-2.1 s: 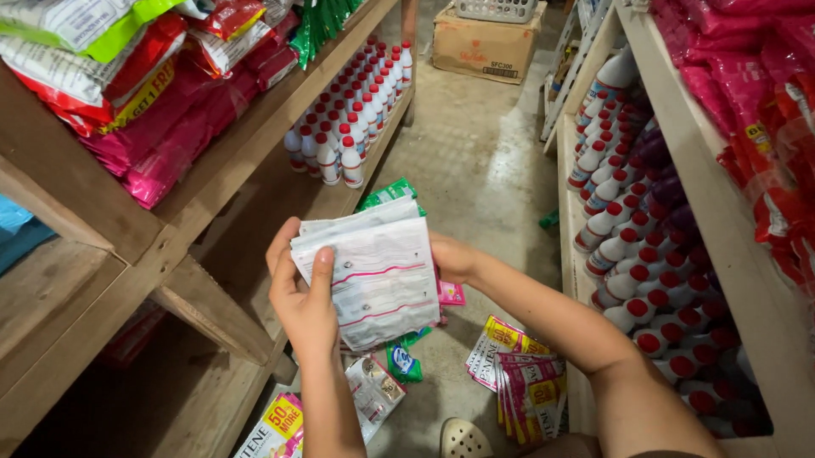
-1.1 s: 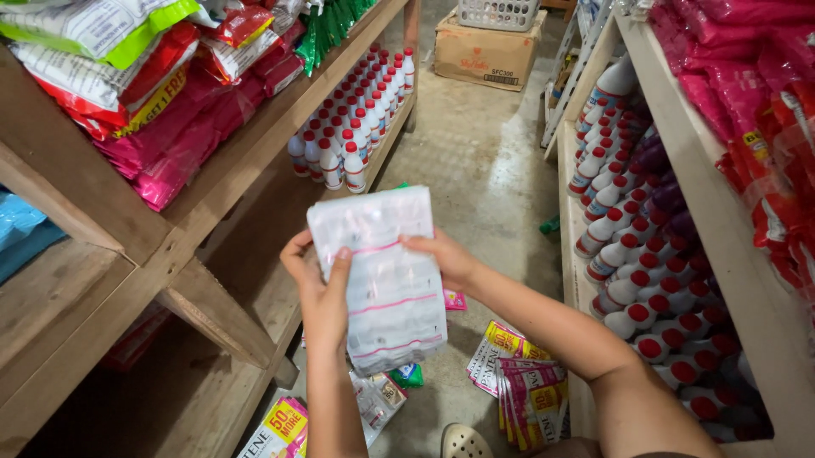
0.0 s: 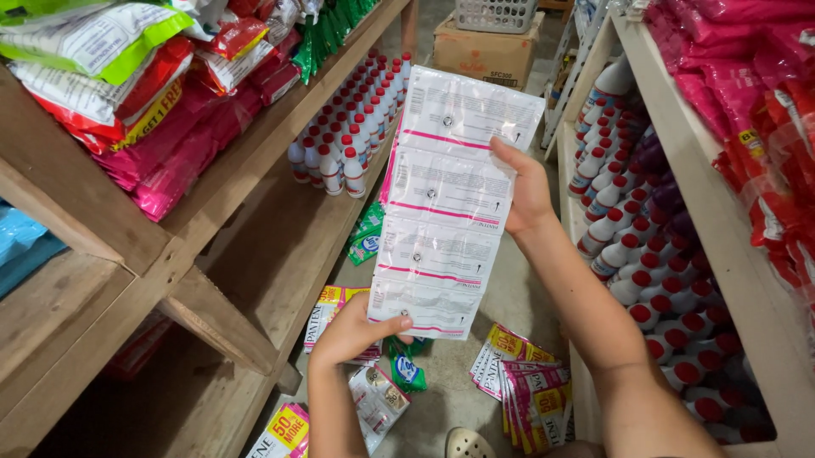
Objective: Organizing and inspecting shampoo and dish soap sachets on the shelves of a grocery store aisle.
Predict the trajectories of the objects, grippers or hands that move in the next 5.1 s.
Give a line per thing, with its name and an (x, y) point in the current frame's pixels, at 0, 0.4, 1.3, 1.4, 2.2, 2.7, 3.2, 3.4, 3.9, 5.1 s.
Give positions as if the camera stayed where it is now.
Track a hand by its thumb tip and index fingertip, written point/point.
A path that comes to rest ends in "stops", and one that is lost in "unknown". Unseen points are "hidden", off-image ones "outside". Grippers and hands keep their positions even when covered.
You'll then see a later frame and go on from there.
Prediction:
pink Pantene shampoo sachet strip: (448, 206) (442, 222) (384, 239) (379, 242) (375, 266) (376, 275) (380, 270) (379, 277) (389, 269) (342, 316)
left hand: (408, 322)/(413, 308) (396, 352)/(405, 332) (339, 286)/(376, 264) (335, 283)/(372, 255) (346, 266)/(352, 245) (344, 264)/(338, 251) (360, 262)/(334, 252) (359, 264)/(342, 252) (375, 276)/(353, 252) (341, 320)/(324, 321)
right hand: (497, 141)/(466, 132) (490, 147)/(461, 141) (414, 221)/(391, 210) (413, 223)/(390, 217) (393, 243)/(376, 240) (392, 246)/(381, 239) (401, 230)/(401, 225) (398, 239)/(397, 231) (404, 221)/(401, 221) (397, 310)/(393, 299)

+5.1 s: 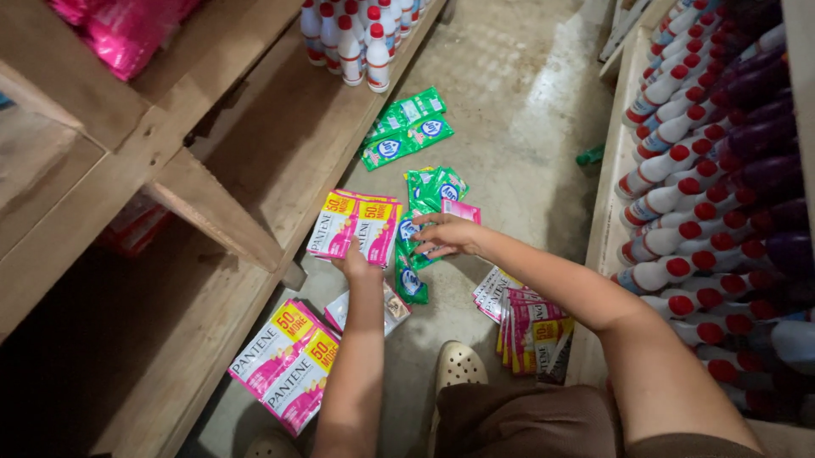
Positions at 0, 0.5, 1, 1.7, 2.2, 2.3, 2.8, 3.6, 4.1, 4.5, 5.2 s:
pink Pantene shampoo sachet strip: (494, 291) (494, 291) (494, 291) (494, 291) (494, 291) (494, 291) (494, 291) (507, 277) (480, 233) (485, 262) (506, 229)
left hand: (355, 235)/(337, 233) (353, 242)/(353, 236) (349, 241)/(352, 228) (342, 234)/(346, 220) (347, 225)/(354, 218) (349, 228)/(354, 227) (416, 252)/(409, 262) (475, 295)/(475, 291) (445, 234)/(443, 232) (447, 252)/(448, 246) (434, 212)/(427, 178)
right hand: (417, 236)/(413, 222) (426, 231)/(420, 220) (427, 237)/(420, 230) (413, 225)/(403, 221) (390, 241)/(383, 230) (392, 244)/(385, 234) (446, 228)/(440, 228) (512, 278)/(503, 261) (486, 230)/(481, 218) (492, 181)/(489, 181) (537, 133)/(534, 122)

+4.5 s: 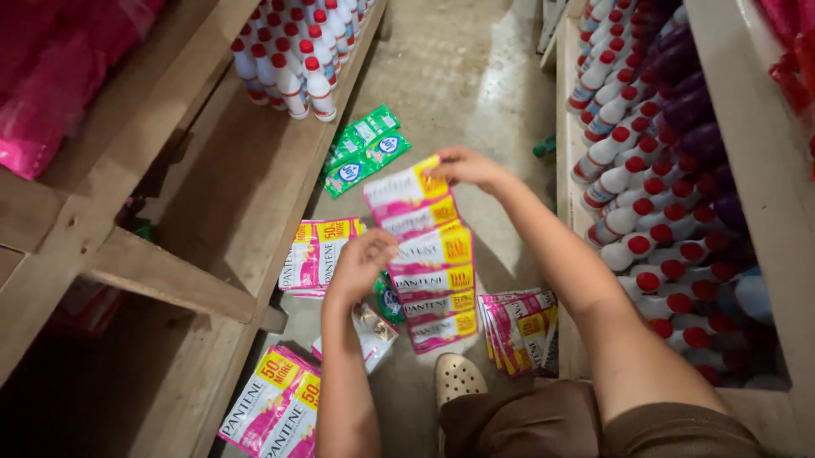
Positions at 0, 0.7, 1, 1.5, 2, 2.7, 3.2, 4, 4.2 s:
pink Pantene shampoo sachet strip: (423, 254) (399, 221) (374, 214) (376, 216) (367, 217) (370, 214) (368, 236) (420, 230) (409, 229)
left hand: (395, 252)/(395, 247) (362, 219)/(351, 190) (345, 219)/(334, 200) (371, 242)/(360, 217) (372, 263)/(368, 233) (347, 218)/(317, 191) (325, 206)/(264, 188) (346, 189)/(342, 190) (332, 184)/(331, 188)
right hand: (427, 179)/(425, 178) (427, 134)/(424, 125) (427, 179)/(412, 157) (417, 151)/(411, 70) (415, 157)/(413, 60) (430, 113)/(439, 69) (386, 183)/(376, 161) (449, 190)/(441, 159) (438, 223)/(416, 191)

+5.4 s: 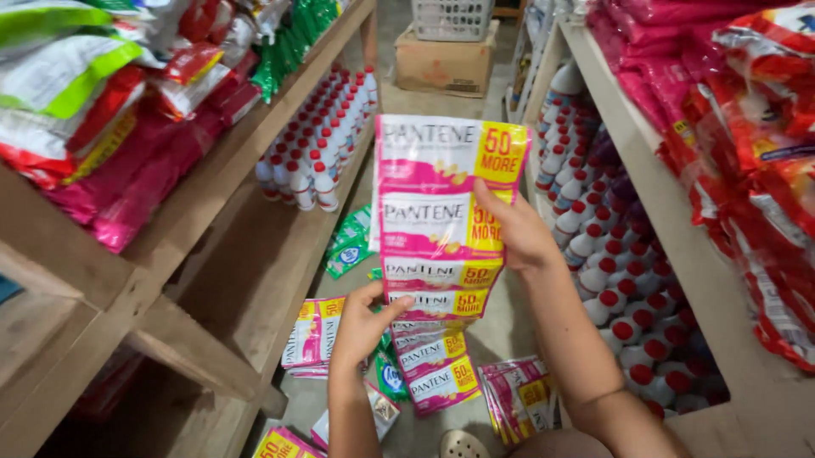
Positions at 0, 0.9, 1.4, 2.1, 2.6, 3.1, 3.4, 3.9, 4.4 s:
pink Pantene shampoo sachet strip: (442, 242) (452, 252) (445, 263) (364, 309) (361, 312) (376, 299) (373, 299) (366, 303) (407, 246)
left hand: (409, 302)/(408, 293) (419, 357)/(427, 337) (398, 339)/(407, 317) (321, 277)/(300, 280) (318, 274)/(300, 280) (323, 271)/(313, 271) (321, 270)/(308, 251) (292, 274)/(295, 275) (396, 301)/(387, 272)
right hand: (476, 183)/(456, 167) (492, 180)/(466, 173) (484, 186)/(456, 184) (407, 270)/(384, 264) (378, 318)/(356, 291) (395, 269)/(381, 261) (397, 273)/(381, 260) (392, 296)/(368, 286) (442, 216)/(414, 209)

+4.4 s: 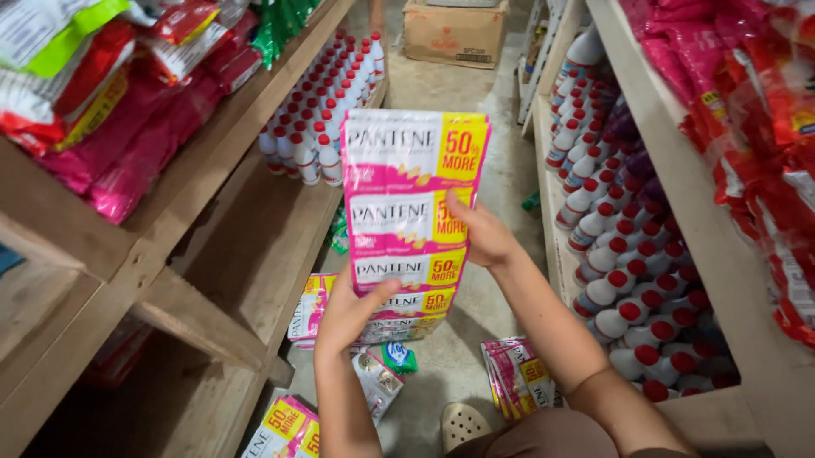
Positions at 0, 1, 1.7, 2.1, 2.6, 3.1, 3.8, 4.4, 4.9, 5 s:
pink Pantene shampoo sachet strip: (410, 226) (452, 195) (373, 254) (353, 258) (353, 262) (357, 279) (330, 294) (323, 295) stops
left hand: (398, 282)/(388, 252) (388, 316)/(389, 300) (348, 281)/(322, 244) (319, 254)/(290, 237) (320, 249)/(287, 248) (319, 260)/(308, 249) (308, 307)/(306, 318) (307, 312)/(302, 317) (307, 316)/(292, 330) (307, 316)/(289, 332)
right hand: (447, 196)/(418, 188) (499, 155)/(473, 141) (410, 224)/(386, 226) (398, 248)/(373, 241) (384, 277)/(365, 259) (389, 266)/(372, 264) (371, 297)/(368, 285) (361, 301)/(372, 272) (366, 304)/(373, 272) (366, 306)/(373, 276)

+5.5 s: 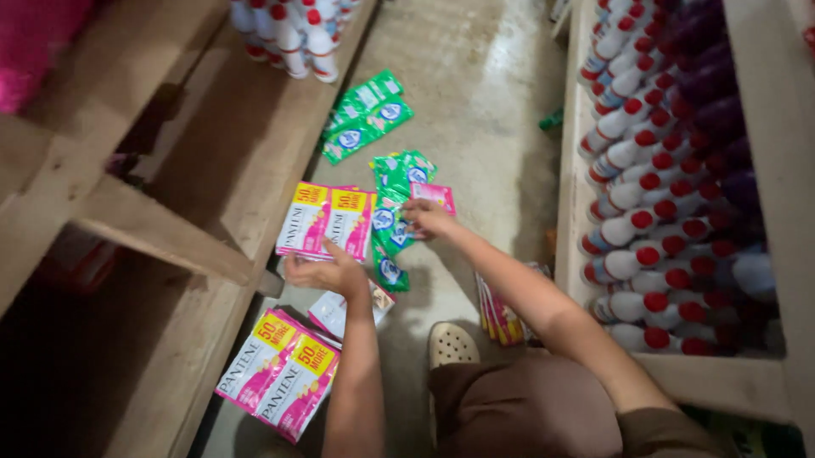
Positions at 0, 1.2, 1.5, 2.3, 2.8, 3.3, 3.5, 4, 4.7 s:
pink Pantene shampoo sachet strip: (507, 313) (471, 278) (443, 251) (429, 241) (477, 276) (459, 263) (427, 255) (410, 258) (460, 260)
left hand: (325, 239)/(291, 254) (436, 272)/(442, 263) (406, 232)/(410, 230) (348, 197)/(334, 177) (417, 229)/(405, 195) (419, 240)/(415, 201) (357, 213)/(360, 195) (334, 209)/(340, 194) (424, 257)/(420, 221)
right hand: (405, 216)/(402, 208) (466, 263)/(456, 232) (436, 222)/(432, 206) (450, 149)/(450, 145) (477, 142)/(482, 144) (482, 145)/(481, 119) (471, 178)/(445, 138) (455, 182)/(442, 143) (463, 185)/(447, 165)

